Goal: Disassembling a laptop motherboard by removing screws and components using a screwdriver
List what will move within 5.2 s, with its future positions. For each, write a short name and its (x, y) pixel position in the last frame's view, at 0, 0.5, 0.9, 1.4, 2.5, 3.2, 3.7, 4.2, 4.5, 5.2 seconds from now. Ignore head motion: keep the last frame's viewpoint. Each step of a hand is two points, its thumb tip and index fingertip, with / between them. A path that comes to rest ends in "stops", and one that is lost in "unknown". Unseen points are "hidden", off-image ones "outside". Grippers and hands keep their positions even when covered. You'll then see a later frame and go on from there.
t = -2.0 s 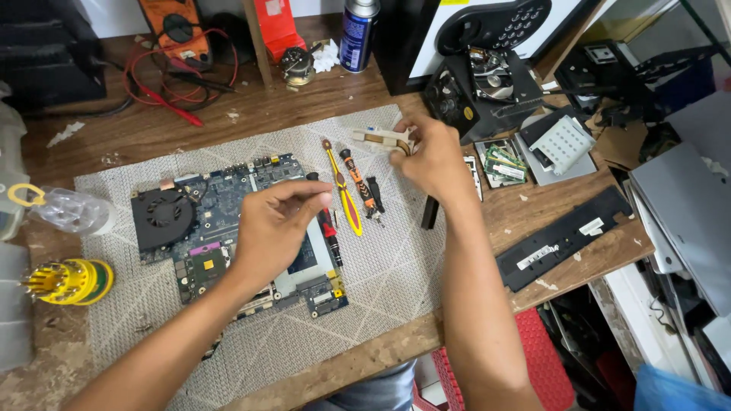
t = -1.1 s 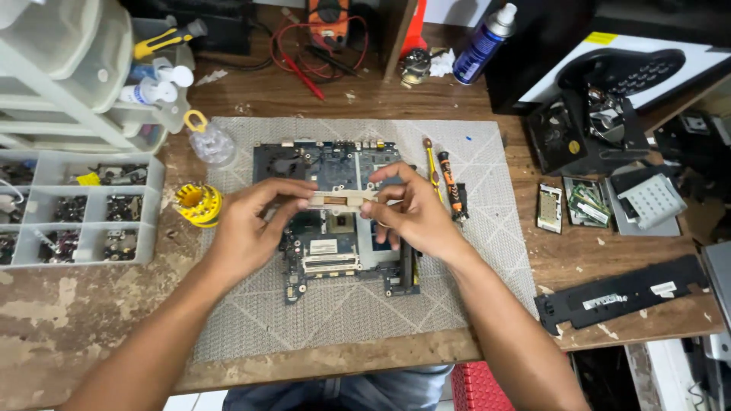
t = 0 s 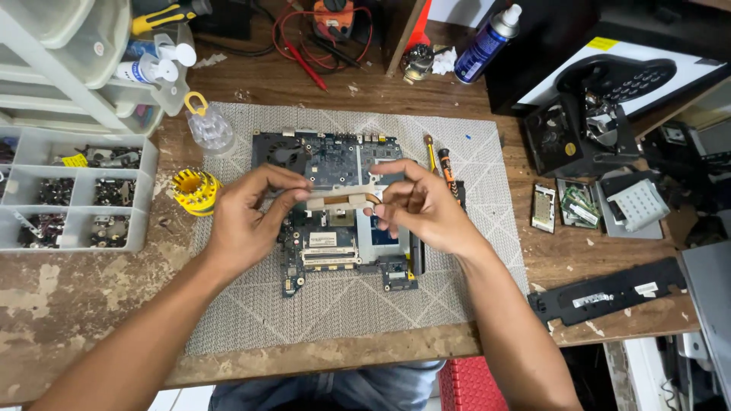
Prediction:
copper heat pipe heatsink with black fins: (363, 199) (353, 203) (342, 196) (348, 181) (369, 183) (374, 178) (457, 149) (502, 179) (484, 177) (484, 177)
small black plastic strip: (461, 194) (461, 194) (461, 194) (461, 194) (461, 194) (461, 194) (461, 194) (461, 194) (461, 194) (478, 188)
left hand: (304, 189)/(302, 187) (310, 201)/(312, 199) (296, 187)/(296, 188) (290, 185)/(290, 183) (291, 188)/(304, 201) (344, 199)/(347, 210) (404, 183)/(400, 182) (452, 236)/(446, 238) (450, 241)/(448, 236) (404, 223)/(410, 218)
right hand: (383, 217)/(370, 175) (380, 216)/(373, 196) (375, 223)/(367, 187) (388, 197)/(392, 181) (399, 171)/(405, 163) (401, 177)/(407, 149) (470, 171)/(465, 169) (497, 211)/(497, 208) (480, 206)/(485, 199) (475, 202)/(471, 186)

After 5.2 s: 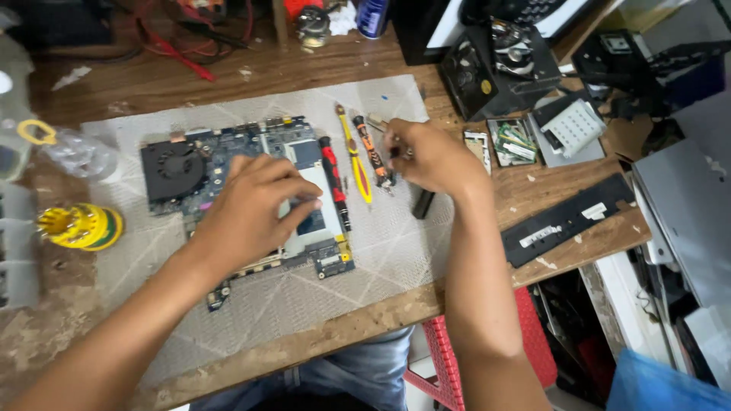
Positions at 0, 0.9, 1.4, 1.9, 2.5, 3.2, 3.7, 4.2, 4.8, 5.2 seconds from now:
copper heat pipe heatsink with black fins: (380, 126) (380, 126) (380, 126) (380, 126) (380, 126) (380, 126) (413, 137) (414, 126) (278, 198) (165, 168)
small black plastic strip: (395, 151) (232, 209) (228, 208) (222, 215) (317, 201) (402, 188) stops
left hand: (313, 207)/(316, 200) (218, 239)/(215, 203) (218, 237)/(216, 198) (206, 227)/(214, 197) (191, 212)/(199, 202) (344, 206)/(347, 201) (369, 200)/(375, 187) (382, 187)/(391, 164) (272, 197)/(286, 197) (204, 194)/(195, 174)
right hand: (392, 166)/(386, 150) (232, 216)/(208, 199) (234, 215)/(217, 210) (228, 221)/(214, 223) (225, 211)/(207, 219) (398, 166)/(396, 165) (417, 156)/(419, 143) (427, 151)/(414, 111) (308, 198)/(290, 162) (205, 208)/(191, 171)

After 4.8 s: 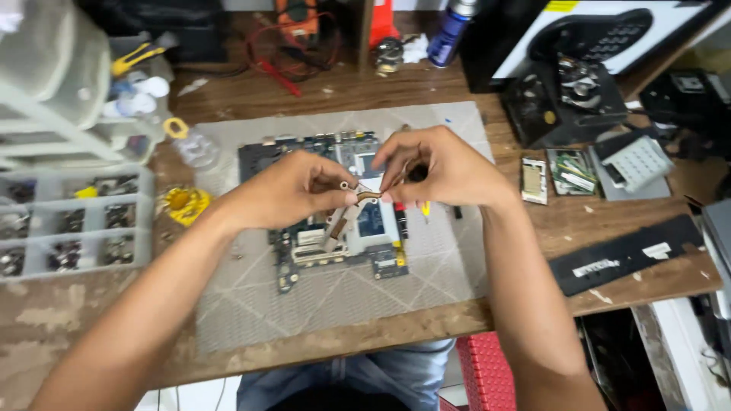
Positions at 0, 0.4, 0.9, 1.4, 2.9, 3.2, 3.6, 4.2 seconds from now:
copper heat pipe heatsink with black fins: (363, 196) (286, 162) (290, 167) (290, 186) (296, 206) (308, 216) (334, 214) (341, 220)
laptop motherboard with fan: (326, 210) (326, 210) (318, 210) (334, 210) (339, 207) stops
left hand: (352, 196)/(362, 198) (294, 189)/(287, 171) (265, 199)/(248, 167) (259, 232)/(238, 176) (261, 211)/(259, 157) (293, 223)/(297, 194) (316, 228)/(321, 220) (325, 225)/(327, 221)
right hand: (383, 201)/(372, 168) (298, 199)/(295, 167) (314, 207)/(302, 172) (309, 215)/(296, 188) (312, 226)/(305, 206) (337, 199)/(325, 190) (344, 205)/(338, 203) (348, 211)/(347, 210)

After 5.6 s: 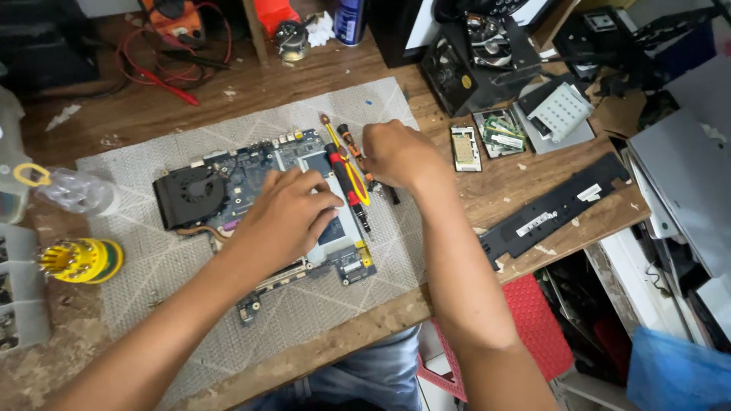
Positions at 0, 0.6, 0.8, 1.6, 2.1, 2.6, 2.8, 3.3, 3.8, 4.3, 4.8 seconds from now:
red and black screwdriver: (345, 182) (345, 182) (345, 182) (348, 183) (325, 166) (284, 150) (277, 161) (280, 161) (273, 167) (253, 169) (260, 175)
left hand: (332, 216)/(335, 212) (365, 219)/(363, 220) (367, 223)/(361, 218) (328, 195)/(330, 190) (293, 217)/(283, 195) (256, 232)/(214, 194) (245, 230)/(200, 187) (240, 227)/(197, 189) (235, 228)/(196, 188) (233, 229)/(188, 185) (235, 230)/(182, 185)
right hand: (366, 163)/(369, 159) (366, 176)/(370, 166) (363, 179)/(368, 168) (345, 175)/(348, 157) (320, 182)/(317, 139) (283, 151)/(305, 84) (273, 166)/(299, 102) (274, 171)/(304, 108) (273, 175)/(295, 122) (245, 196)/(265, 129) (249, 200)/(278, 137)

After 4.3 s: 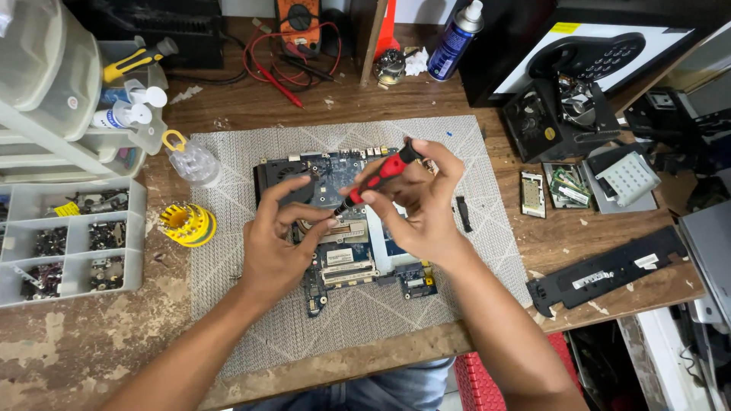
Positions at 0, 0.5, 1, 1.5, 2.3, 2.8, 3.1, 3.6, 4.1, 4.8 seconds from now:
red and black screwdriver: (380, 176) (384, 182) (389, 178) (410, 163) (471, 138) (512, 129) (473, 147) (471, 147) (466, 150) (475, 140)
left hand: (332, 226)/(308, 178) (332, 226)/(302, 177) (337, 226)/(301, 175) (334, 226)/(322, 190) (444, 217)/(445, 220) (457, 197)/(455, 194) (425, 227)/(415, 226) (432, 222)/(434, 225) (440, 232)/(440, 234) (436, 213)/(428, 209)
right hand: (364, 198)/(413, 144) (365, 202)/(420, 154) (371, 199)/(426, 149) (388, 184)/(453, 127) (453, 149)/(489, 96) (496, 137)/(536, 93) (464, 160)/(486, 110) (458, 163)/(479, 113) (455, 169)/(475, 118) (460, 152)/(497, 100)

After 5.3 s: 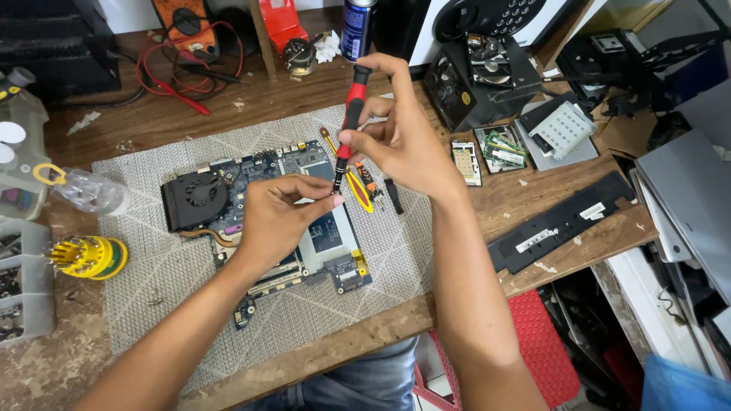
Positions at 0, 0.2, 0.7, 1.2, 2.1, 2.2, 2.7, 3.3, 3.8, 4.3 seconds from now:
red and black screwdriver: (352, 116) (345, 117) (309, 125) (287, 142) (286, 160) (283, 162) (281, 166) (264, 158) (250, 181) (249, 184)
left hand: (340, 199)/(326, 203) (335, 201)/(324, 192) (280, 223)/(278, 212) (234, 226)/(222, 201) (232, 229)/(227, 214) (229, 228)/(224, 213) (229, 227)/(223, 213) (243, 240)/(223, 201) (241, 253)/(241, 233) (239, 252)/(242, 234)
right hand: (340, 135)/(358, 69) (337, 139)/(352, 71) (297, 142)/(330, 81) (276, 160)/(326, 98) (276, 170)/(330, 115) (276, 174)/(326, 120) (272, 180)/(323, 127) (256, 176)/(292, 128) (252, 201)/(262, 152) (252, 204)/(259, 161)

